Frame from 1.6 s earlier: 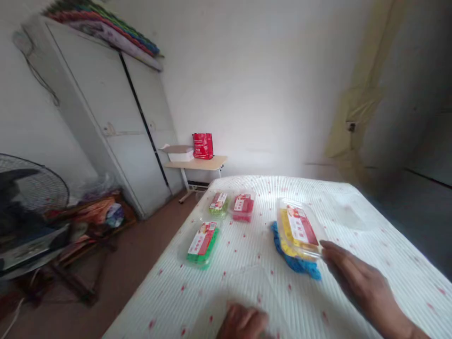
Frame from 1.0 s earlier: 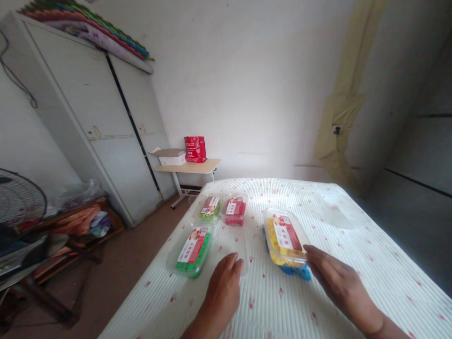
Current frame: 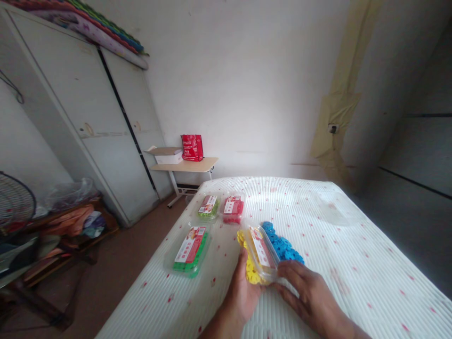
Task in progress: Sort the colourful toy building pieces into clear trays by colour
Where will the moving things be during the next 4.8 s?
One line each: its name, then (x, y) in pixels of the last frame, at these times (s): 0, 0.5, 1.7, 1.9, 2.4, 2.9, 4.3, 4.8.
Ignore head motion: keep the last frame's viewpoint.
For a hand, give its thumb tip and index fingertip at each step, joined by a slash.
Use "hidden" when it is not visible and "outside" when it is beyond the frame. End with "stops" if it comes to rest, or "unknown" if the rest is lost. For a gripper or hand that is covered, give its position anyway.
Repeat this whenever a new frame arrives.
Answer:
clear plastic tray: (253, 262) (255, 261) (255, 261) (256, 262) (257, 262) (259, 261) hidden (272, 221)
clear lid with label: (261, 249) (265, 250) (261, 250) (262, 250) (263, 250) (273, 252) (301, 227) (305, 229)
yellow flower-shaped pieces: (251, 263) (255, 261) (253, 262) (254, 262) (255, 262) (259, 261) hidden (302, 245)
left hand: (244, 248)/(261, 242) (252, 254)/(254, 241) (253, 255)/(251, 242) (253, 256)/(251, 243) (252, 255)/(251, 242) (247, 252)/(257, 242) unknown
right hand: (281, 287)/(275, 277) (277, 282)/(277, 284) (279, 281)/(272, 279) (281, 282)/(271, 281) (286, 272)/(281, 269) (289, 272)/(282, 260) (307, 244)/(309, 252) (310, 244)/(313, 252)

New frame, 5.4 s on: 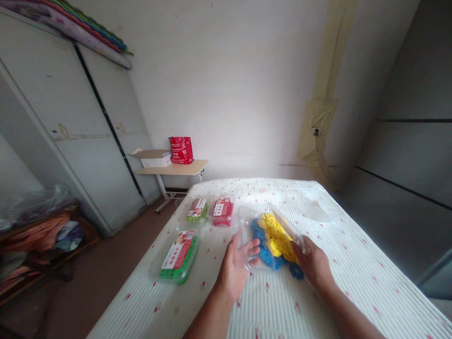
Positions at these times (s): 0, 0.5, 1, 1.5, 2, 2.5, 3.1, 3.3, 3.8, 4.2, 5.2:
clear plastic tray: (256, 240) (192, 242) (190, 248) (193, 247) (196, 248) (202, 247) (257, 208) (288, 198) (292, 203) stops
clear lid with label: (287, 229) (269, 233) (228, 256) (219, 245) stops
left hand: (235, 236)/(243, 229) (166, 249)/(194, 225) (164, 253)/(193, 227) (165, 253)/(194, 228) (168, 253)/(195, 228) (176, 250)/(201, 228) (218, 247)/(226, 235) (232, 251)/(232, 245) (240, 260)/(242, 254) (238, 262)/(242, 258) (182, 270)/(174, 249)
right hand: (294, 242)/(293, 241) (277, 250)/(274, 244) (239, 242)/(242, 237) (229, 239)/(231, 230) (228, 293)/(219, 273) (230, 271)/(225, 258) (274, 233)/(270, 233) (298, 212)/(296, 214) (300, 220)/(299, 211) (284, 233)/(283, 228) (274, 260)/(259, 245)

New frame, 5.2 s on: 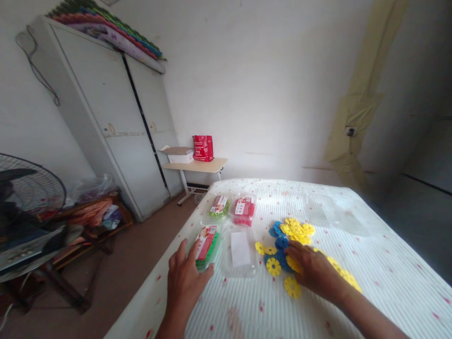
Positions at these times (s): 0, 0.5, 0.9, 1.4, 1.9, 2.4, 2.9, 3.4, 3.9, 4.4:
yellow flower-shaped pieces: (305, 254) (323, 273) stops
clear plastic tray: (206, 250) (208, 260) (201, 262) (194, 263) (244, 242) (288, 239) (292, 228) (266, 233) (280, 198) (291, 201)
clear lid with label: (206, 241) (208, 252) (204, 254) (231, 234) (328, 251) (341, 250) (348, 252) (361, 251) (361, 243) (363, 242)
green flower-shaped pieces: (208, 254) (209, 264) (200, 268) (193, 262) (243, 240) (290, 240) (308, 250) stops
left hand: (205, 263)/(198, 242) (204, 277)/(200, 250) (202, 279)/(171, 253) (189, 274)/(158, 256) (236, 262)/(226, 222) (278, 251)/(295, 222) (283, 240)/(312, 231) (263, 251)/(254, 223) (287, 205)/(277, 199) (293, 209)/(289, 206)
right hand: (300, 269)/(283, 251) (248, 262)/(234, 248) (218, 261)/(212, 260) (251, 243)/(241, 237) (351, 270)/(342, 257) (365, 264)/(353, 255) (369, 264)/(356, 254) (385, 263)/(373, 252) (388, 262)/(382, 254) (389, 261)/(386, 255)

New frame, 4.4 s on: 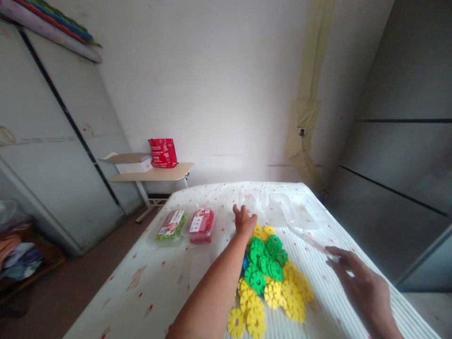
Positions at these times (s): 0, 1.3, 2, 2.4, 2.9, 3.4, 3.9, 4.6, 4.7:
clear lid with label: (311, 243) (309, 244) (306, 245) (315, 240) (198, 288) (196, 286) (196, 290) (206, 273) (209, 273)
left hand: (253, 215)/(249, 212) (248, 220)/(252, 219) (247, 223)/(251, 215) (199, 245)/(208, 242) (174, 276)/(178, 259) (177, 275)/(178, 262) (173, 281)/(177, 264) (187, 264)/(188, 250) (190, 263)/(191, 250)
right hand: (331, 260)/(329, 253) (330, 261)/(328, 253) (326, 263)/(325, 255) (335, 256)/(332, 245) (218, 275)/(215, 269) (218, 269)/(214, 258) (216, 264)/(215, 266) (234, 246)/(228, 246) (234, 247)/(227, 247)

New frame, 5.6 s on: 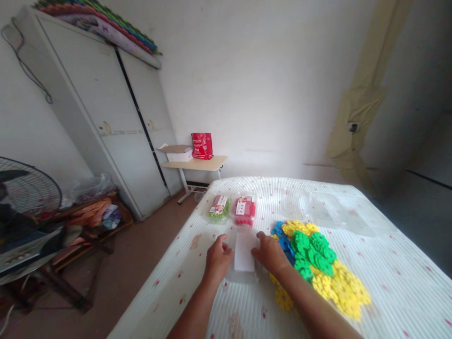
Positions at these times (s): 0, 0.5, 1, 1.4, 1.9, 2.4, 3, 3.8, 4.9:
clear lid with label: (244, 254) (224, 257) (209, 259) (198, 261) (198, 261) hidden hidden hidden hidden
clear lid with label: (244, 250) (224, 254) (209, 257) (197, 258) stops
clear plastic tray: (244, 213) (244, 213) (244, 213) (243, 212) (244, 213) (251, 229) (270, 246) (287, 242) (266, 228)
clear lid with label: (244, 206) (244, 206) (244, 206) (243, 207) (245, 207) (255, 220) (284, 245) (326, 243) (330, 239)
red building pieces: (244, 217) (244, 217) (244, 217) (243, 216) (244, 216) (250, 231) (268, 244) (285, 242) (308, 271)
left hand: (229, 250)/(228, 237) (213, 251)/(213, 234) unknown
right hand: (259, 249)/(258, 241) (240, 257)/(239, 243) (227, 250)/(224, 241) (251, 219)/(248, 218) (251, 220)/(248, 217) (267, 237)/(266, 240) (293, 268)/(293, 268) (360, 253)/(357, 261) (353, 259)/(353, 264)

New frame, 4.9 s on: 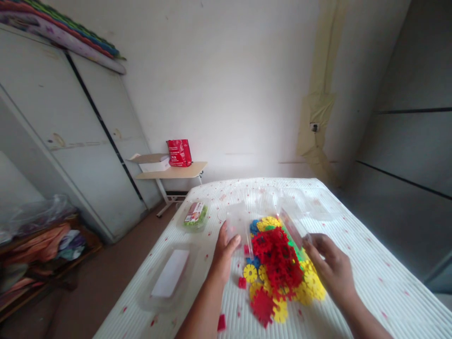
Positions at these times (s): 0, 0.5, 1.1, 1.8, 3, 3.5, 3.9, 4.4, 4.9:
clear plastic tray: (238, 229) (252, 235) (228, 225) hidden (239, 198) stops
clear lid with label: (292, 230) (290, 229) (289, 226) (293, 225) (292, 222) (291, 223) (283, 225) (221, 281) (175, 287)
left hand: (239, 234)/(229, 221) (252, 246)/(239, 216) (217, 229)/(223, 223) unknown
right hand: (306, 243)/(308, 248) (304, 245)/(306, 248) (307, 246)/(307, 245) (311, 246)/(311, 244) (311, 245)/(310, 243) (310, 245)/(308, 243) (310, 247)/(308, 244) (246, 257)/(248, 267) (196, 255)/(201, 251)

